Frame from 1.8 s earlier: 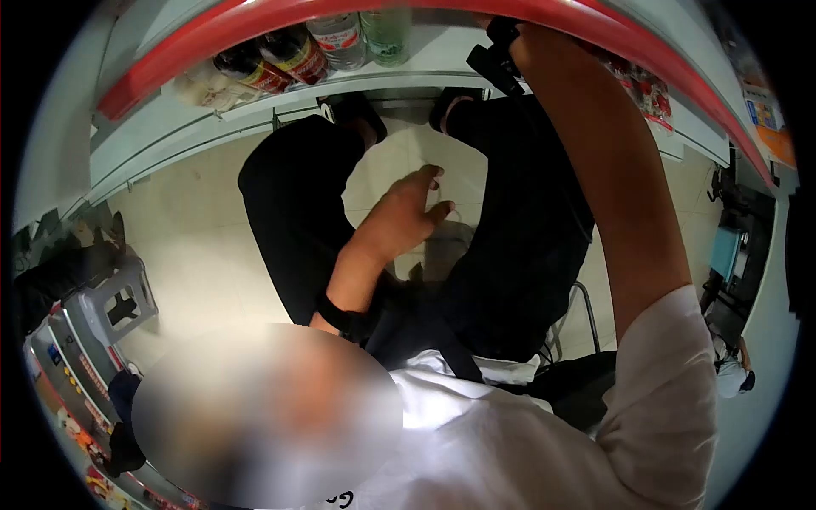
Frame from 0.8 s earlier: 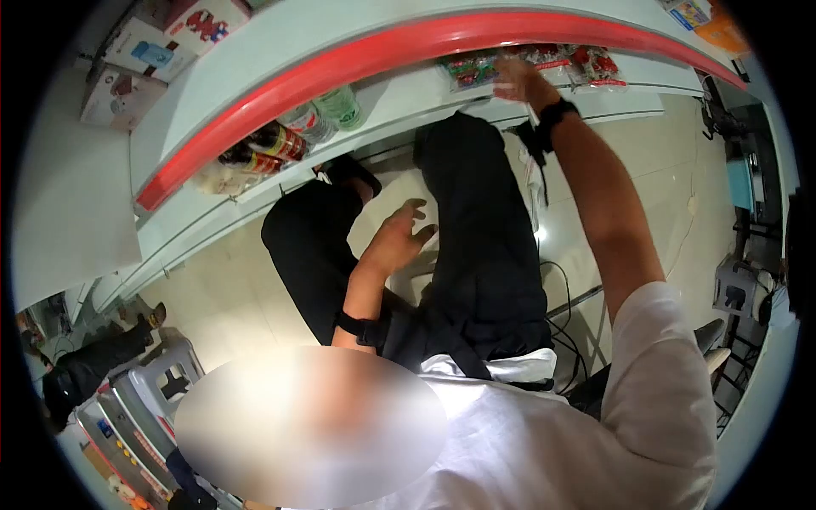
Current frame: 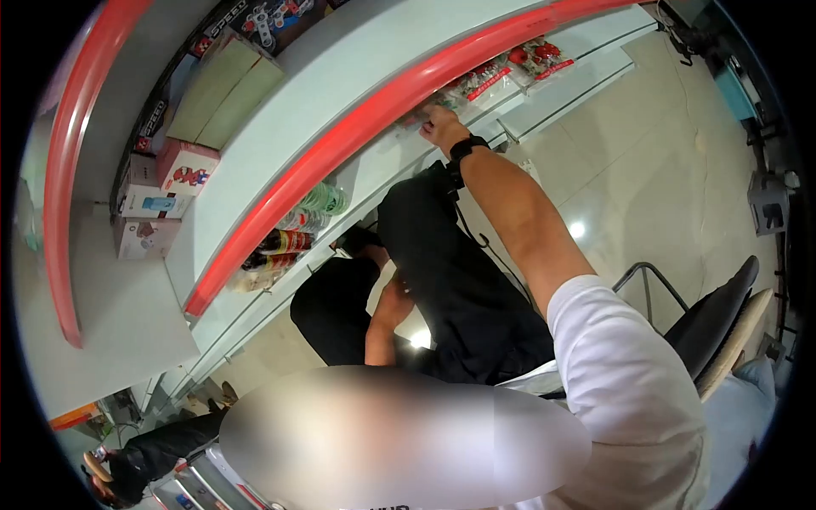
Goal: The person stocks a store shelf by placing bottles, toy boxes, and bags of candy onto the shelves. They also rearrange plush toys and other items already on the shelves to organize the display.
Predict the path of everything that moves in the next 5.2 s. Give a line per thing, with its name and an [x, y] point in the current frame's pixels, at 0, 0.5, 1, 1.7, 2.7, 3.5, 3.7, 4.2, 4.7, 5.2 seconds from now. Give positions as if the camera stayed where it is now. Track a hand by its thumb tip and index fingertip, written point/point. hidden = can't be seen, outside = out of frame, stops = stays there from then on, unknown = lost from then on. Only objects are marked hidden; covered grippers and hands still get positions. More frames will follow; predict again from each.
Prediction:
clear bag of green candy: [425, 112] [430, 105] [481, 118] hidden hidden hidden hidden hidden hidden hidden
long pale green box with colorful front: [226, 93] [226, 93] [226, 93] [226, 91] [208, 126] [219, 110] [219, 122] [216, 139] [217, 129] [316, 219]
left hand: [420, 284]/[410, 263] [425, 281]/[410, 260] [420, 271]/[410, 256] [427, 273]/[411, 249] [425, 279]/[409, 254] [424, 281]/[409, 258] [425, 282]/[408, 258] [360, 273]/[331, 252] [263, 171]/[214, 162] [379, 360]/[295, 302]
right hand: [420, 99]/[423, 105] [423, 73]/[421, 68] [492, 109]/[485, 108] [236, 45]/[253, 38] [199, 102]/[243, 80] [210, 88]/[250, 74] [203, 106]/[258, 89] [189, 132]/[220, 134] [193, 123]/[203, 141] [334, 297]/[323, 265]

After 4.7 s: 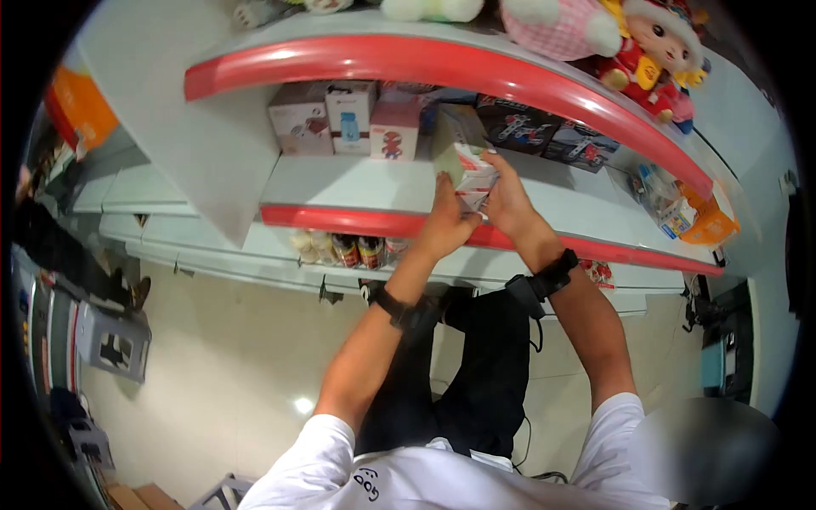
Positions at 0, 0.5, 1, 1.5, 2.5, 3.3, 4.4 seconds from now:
long pale green box with colorful front: [464, 156] [492, 266] [458, 310] [443, 258] [441, 263] [448, 253] [448, 254]
white box with blue bottle picture: [351, 120] [351, 120] [351, 120] [351, 120] [351, 120] [351, 120] [335, 144]
left hand: [474, 212]/[443, 168] [477, 368]/[471, 298] [461, 356]/[468, 324] [455, 282]/[456, 271] [442, 274]/[445, 268] [438, 269]/[442, 267] [425, 271]/[430, 270]
right hand: [488, 149]/[464, 155] [526, 310]/[504, 293] [484, 312]/[463, 314] [465, 254]/[453, 261] [457, 246]/[457, 240] [391, 181]/[389, 154] [346, 165]/[323, 112]

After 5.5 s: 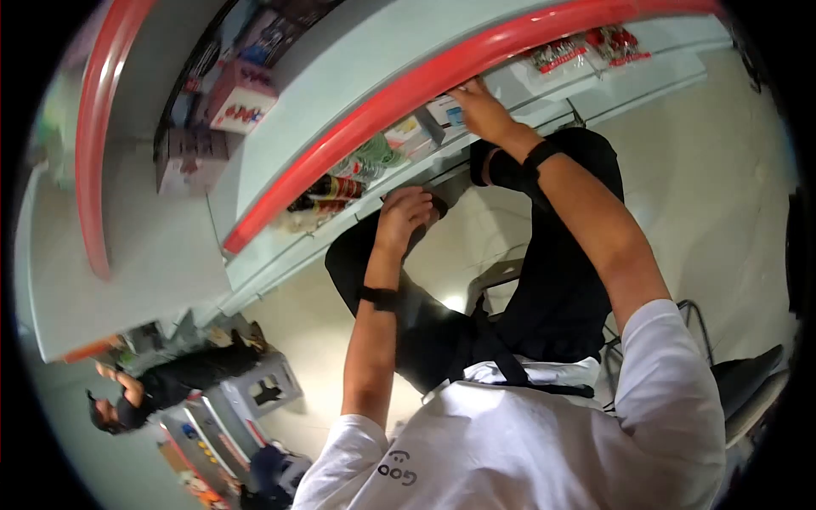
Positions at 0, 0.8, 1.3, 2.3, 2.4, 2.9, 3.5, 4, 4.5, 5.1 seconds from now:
white box with blue bottle picture: [449, 112] [419, 85] [406, 51] hidden hidden hidden hidden hidden hidden hidden
pink Spider-Man box: [242, 99] [242, 99] [242, 99] [242, 99] [242, 99] [242, 99] [249, 117] [415, 147] [484, 110] hidden
left hand: [415, 191]/[420, 185] [425, 199]/[429, 199] [334, 246]/[348, 233] [342, 226]/[371, 192] [344, 226]/[372, 190] [363, 234]/[379, 208] [339, 253]/[349, 228] [340, 261]/[353, 235] [359, 247]/[376, 221] [364, 229]/[387, 202]
right hand: [461, 107]/[437, 86] [453, 111]/[453, 110] [428, 59]/[430, 43] [444, 120]/[444, 119] [438, 158]/[434, 156] [246, 138]/[215, 115] [261, 140]/[221, 121] [434, 200]/[430, 89] [499, 131]/[513, 89] [442, 53]/[454, 26]

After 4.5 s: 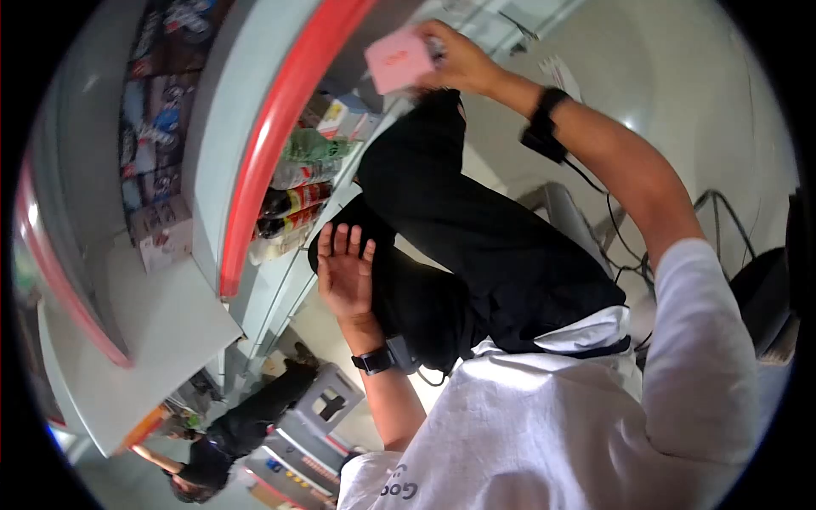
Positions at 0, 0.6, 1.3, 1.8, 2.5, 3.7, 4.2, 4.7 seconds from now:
pale pinkish-white product box: [162, 233] [162, 233] [162, 233] [162, 233] [167, 237] [230, 242] [400, 71] hidden
left hand: [317, 255]/[327, 222] [310, 237]/[329, 199] [303, 241]/[323, 200] [318, 236]/[329, 207] [316, 243]/[321, 223] [306, 265]/[308, 247] [310, 265]/[318, 238] unknown
right hand: [417, 77]/[411, 26] [344, 26]/outside [377, 58]/[372, 40] [248, 242]/[228, 233] [173, 251]/[139, 251] [244, 286]/[149, 268] [423, 89]/[382, 48] unknown

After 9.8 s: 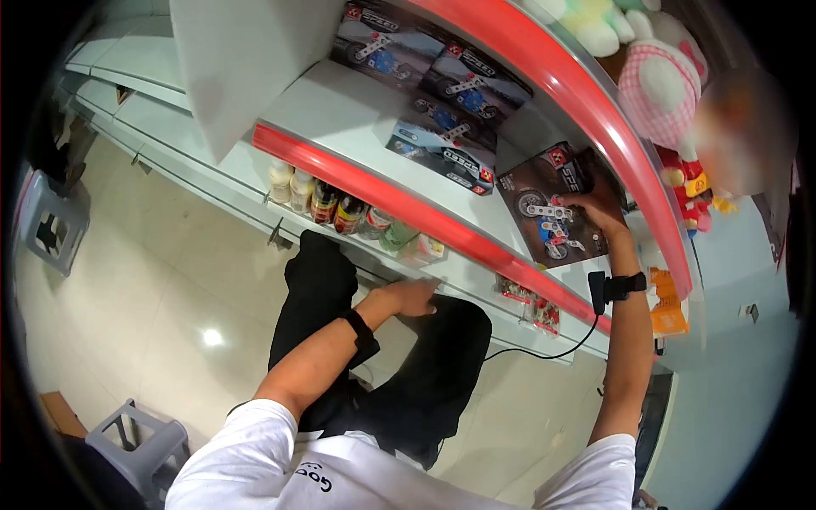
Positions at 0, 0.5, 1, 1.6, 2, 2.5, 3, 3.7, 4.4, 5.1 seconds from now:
clear bag of green candy: hidden hidden hidden hidden hidden hidden hidden [506, 290] [536, 304] [613, 363]
dark brown motorcycle toy boxes: [555, 207] [527, 313] [475, 289] [443, 263] [440, 261] [445, 257] [459, 254] [467, 269] stops
left hand: [432, 310]/[437, 281] [433, 307]/[431, 279] [418, 309]/[417, 283] [420, 320]/[423, 295] [417, 323]/[418, 298] [407, 326]/[409, 302] [423, 317]/[429, 303] [348, 290]/[353, 280] [362, 286]/[367, 277] [370, 292]/[375, 284]
right hand: [562, 198]/[578, 160] [547, 340]/[573, 281] [478, 305]/[490, 266] [473, 260]/[478, 246] [473, 251]/[480, 241] [472, 256]/[479, 243] [483, 283]/[495, 266] [535, 285]/[530, 287] [556, 308]/[555, 304] [608, 396]/[608, 388]

